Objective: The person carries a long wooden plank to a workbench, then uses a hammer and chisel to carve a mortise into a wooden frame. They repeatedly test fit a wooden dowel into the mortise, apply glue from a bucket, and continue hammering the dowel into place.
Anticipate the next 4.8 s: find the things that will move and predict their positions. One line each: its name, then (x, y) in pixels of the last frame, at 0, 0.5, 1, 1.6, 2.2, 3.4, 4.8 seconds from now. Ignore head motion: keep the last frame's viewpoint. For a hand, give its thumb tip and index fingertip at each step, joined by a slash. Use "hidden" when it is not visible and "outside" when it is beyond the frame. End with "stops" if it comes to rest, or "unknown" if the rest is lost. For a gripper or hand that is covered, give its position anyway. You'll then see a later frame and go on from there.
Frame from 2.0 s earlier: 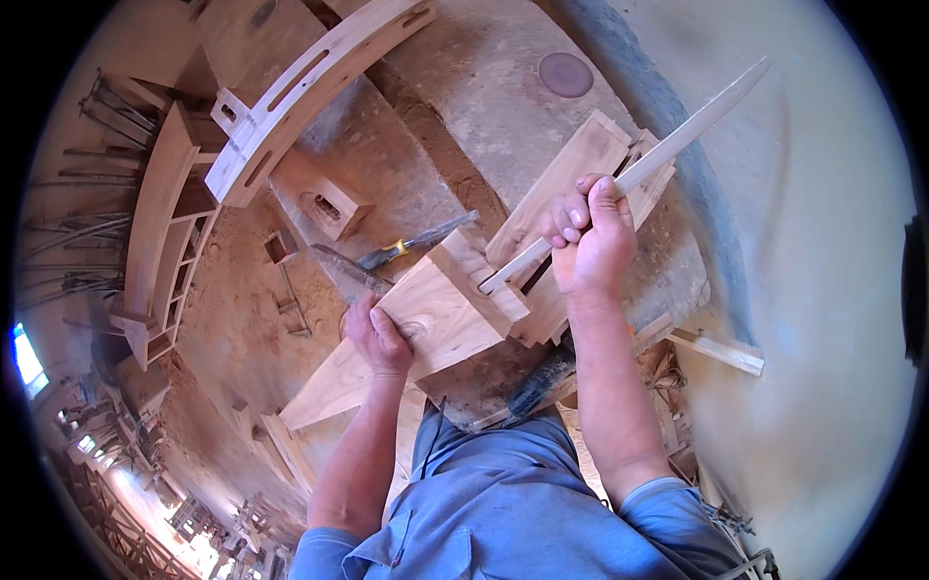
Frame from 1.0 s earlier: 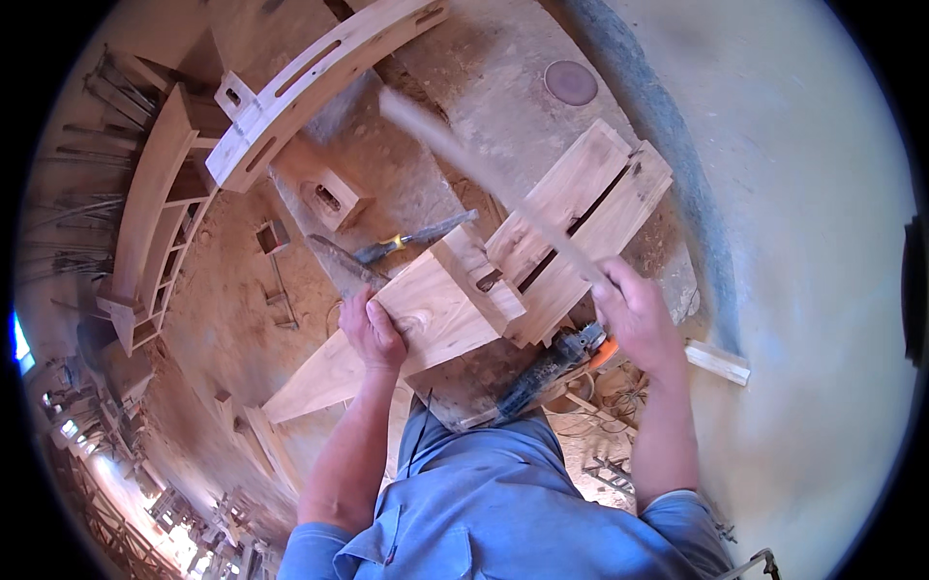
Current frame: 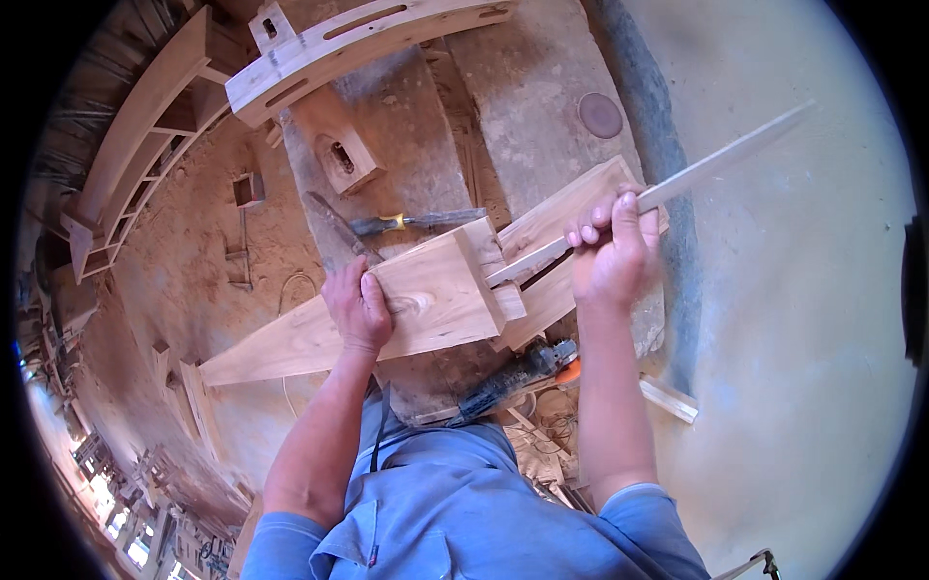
long thin pointed wooden strip: (653, 196) (664, 205) (677, 203) (626, 229) (634, 226) (690, 401) (487, 489)
long wooden beam with notched tenon: (370, 316) (371, 314) (371, 314) (370, 314) (373, 305) (368, 310) (362, 338)
left hand: (372, 279)/(367, 260) (372, 278)/(366, 261) (372, 279)/(367, 260) (368, 279)/(365, 262) (356, 279)/(355, 263) (353, 262)/(347, 243) (517, 269)/(508, 246)
right hand: (633, 197)/(629, 192) (646, 198)/(639, 191) (689, 184)/(677, 179) (618, 219)/(611, 219) (612, 220)/(605, 222) (650, 407)/(641, 397) (470, 496)/(463, 494)

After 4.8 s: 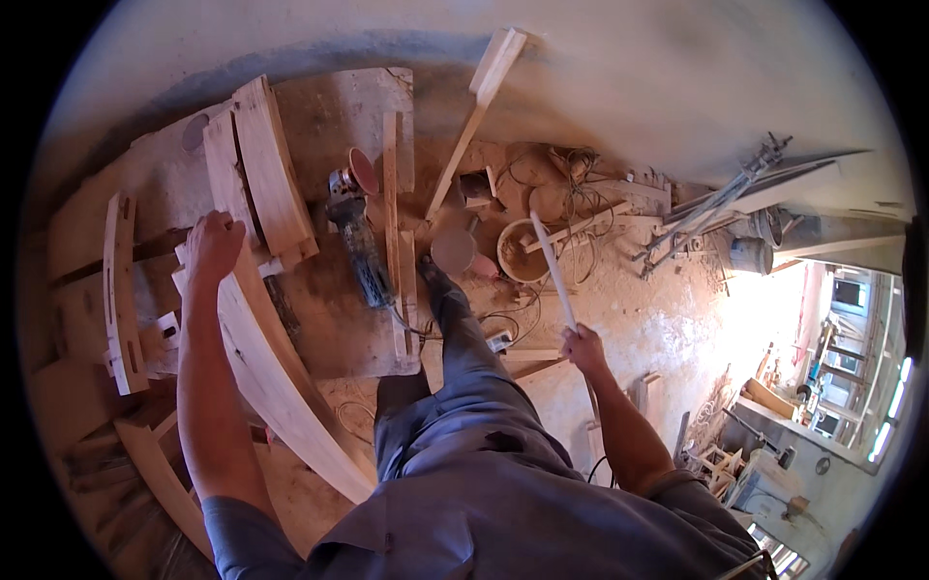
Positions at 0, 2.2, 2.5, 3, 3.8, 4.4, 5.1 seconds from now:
long thin pointed wooden strip: (566, 307) (520, 487) (532, 472) (580, 447) (643, 406) (681, 297) (668, 279)
split wooden stick: hidden hidden hidden (662, 249) (662, 249) (662, 249) (642, 246)
left hand: (235, 226)/(227, 229) (267, 252)/(262, 258) (264, 253)/(259, 248) (453, 334)/(441, 310) (641, 335)/(634, 320) (665, 317)/(659, 302) (682, 294)/(673, 284)
right hand: (565, 330)/(563, 338) (523, 502)/(517, 508) (534, 495)/(530, 498) (547, 505)/(542, 506) (645, 421)/(641, 421) (695, 312)/(695, 307) (636, 272)/(632, 277)

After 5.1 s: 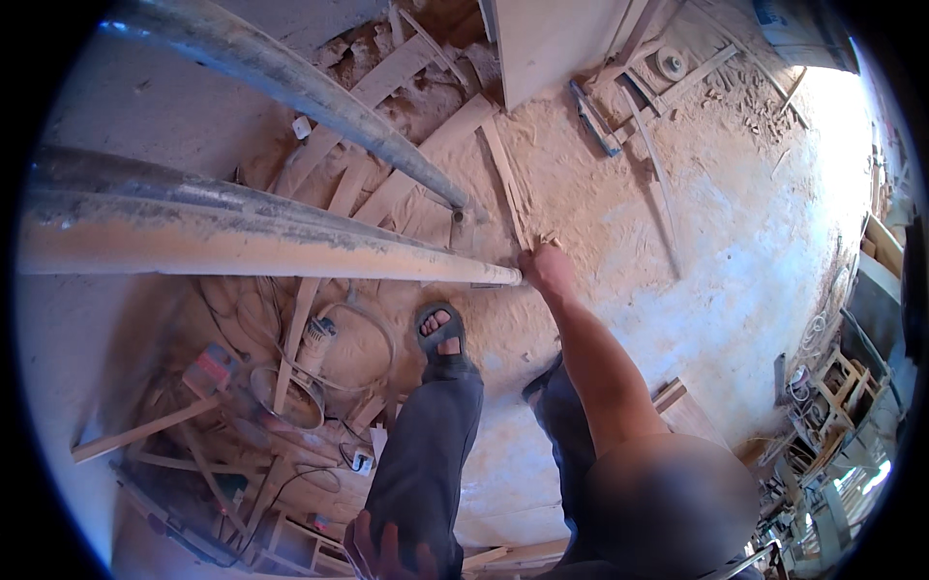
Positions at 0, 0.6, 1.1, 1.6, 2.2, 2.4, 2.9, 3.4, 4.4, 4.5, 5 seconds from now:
split wooden stick: (508, 186) (583, 256) (644, 355) outside outside outside outside outside (232, 563) (231, 564) (223, 572)
left hand: (429, 544)/(392, 522) (442, 543)/(422, 523) (460, 535)/(440, 513) outside outside outside outside outside (230, 579)/(239, 578) stops
right hand: (528, 253)/(535, 259) (618, 340)/(619, 340) (651, 399)/(632, 417) outside outside outside outside outside (178, 545)/(174, 538) (177, 545)/(175, 540) (174, 548)/(177, 546)

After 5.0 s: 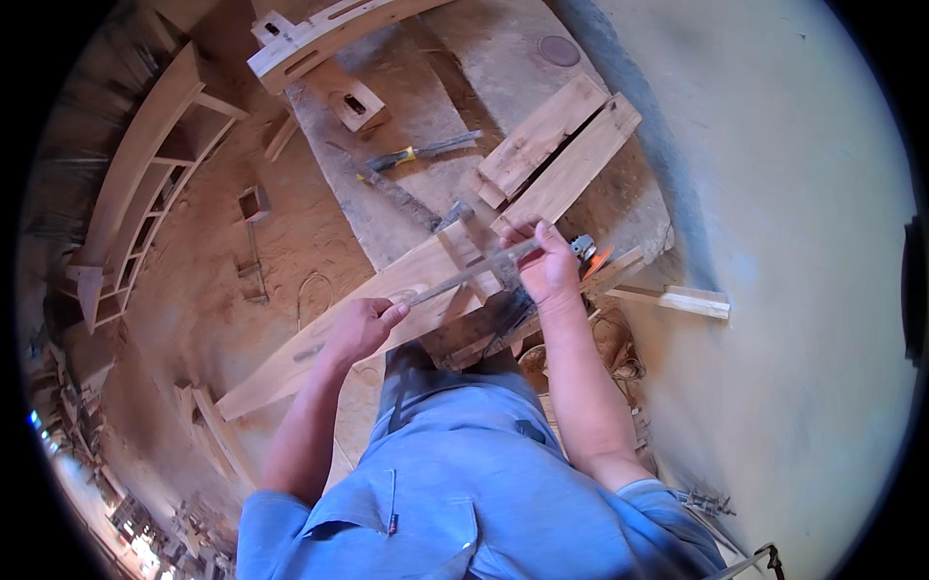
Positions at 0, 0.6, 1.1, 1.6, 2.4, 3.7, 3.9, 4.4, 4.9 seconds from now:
split wooden stick: (421, 296) (389, 266) (396, 283) (393, 296) (397, 302) (342, 191) hidden hidden hidden
short wooden stick piece: hidden hidden hidden hidden (499, 274) (501, 257) (503, 258) (514, 249) (507, 256)
left hand: (404, 308)/(389, 324) (396, 277)/(377, 264) (410, 290)/(388, 293) (393, 276)/(380, 260) (388, 269)/(386, 263) (385, 196)/(385, 178) (426, 225)/(417, 210) (434, 246)/(430, 234) (436, 245)/(433, 235)
right hand: (535, 227)/(524, 222) (508, 250)/(521, 241) (495, 212)/(514, 228) (508, 190)/(518, 208) (507, 245)/(520, 259) (508, 253)/(520, 250) (510, 253)/(518, 247) (530, 243)/(528, 237) (525, 251)/(522, 239)

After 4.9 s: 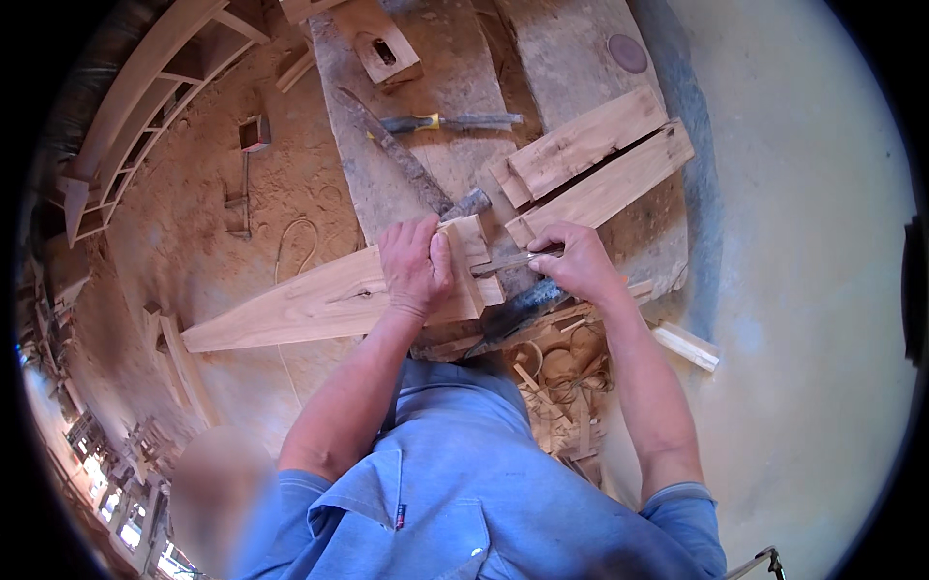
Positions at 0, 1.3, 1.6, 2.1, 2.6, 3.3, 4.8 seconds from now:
short wooden stick piece: (515, 262) (522, 259) (548, 245) (530, 257) (565, 236) (534, 264) (520, 261)
left hand: (440, 235)/(438, 221) (442, 239)/(438, 220) (445, 240)/(440, 219) (444, 240)/(440, 220) (453, 238)/(445, 209) (524, 267)/(499, 232) (404, 248)/(398, 231)
right hand: (537, 262)/(536, 247) (544, 243)/(558, 262) (571, 224)/(574, 231) (555, 251)/(553, 243) (574, 233)/(580, 203) (555, 286)/(548, 263) (554, 262)/(535, 256)

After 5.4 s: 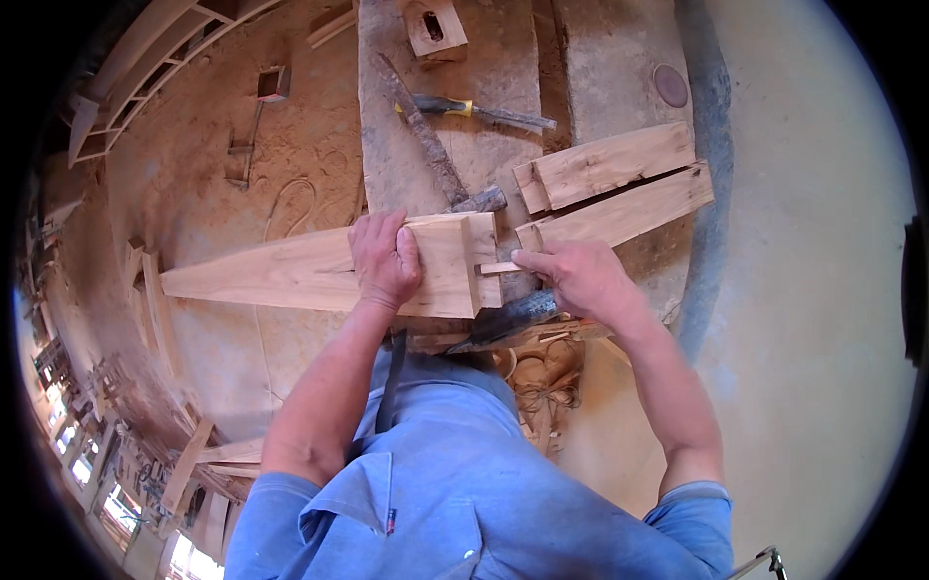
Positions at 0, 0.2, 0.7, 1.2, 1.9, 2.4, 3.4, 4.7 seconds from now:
short wooden stick piece: (515, 267) (515, 268) (514, 267) (531, 270) (542, 259) (531, 275) (534, 265) (524, 264)
right hand: (555, 278)/(527, 261) (551, 277)/(524, 262) (555, 277)/(528, 261) (556, 273)/(540, 263) (547, 258)/(555, 240) (524, 268)/(541, 262) (528, 250)/(537, 261) (505, 251)/(512, 266)

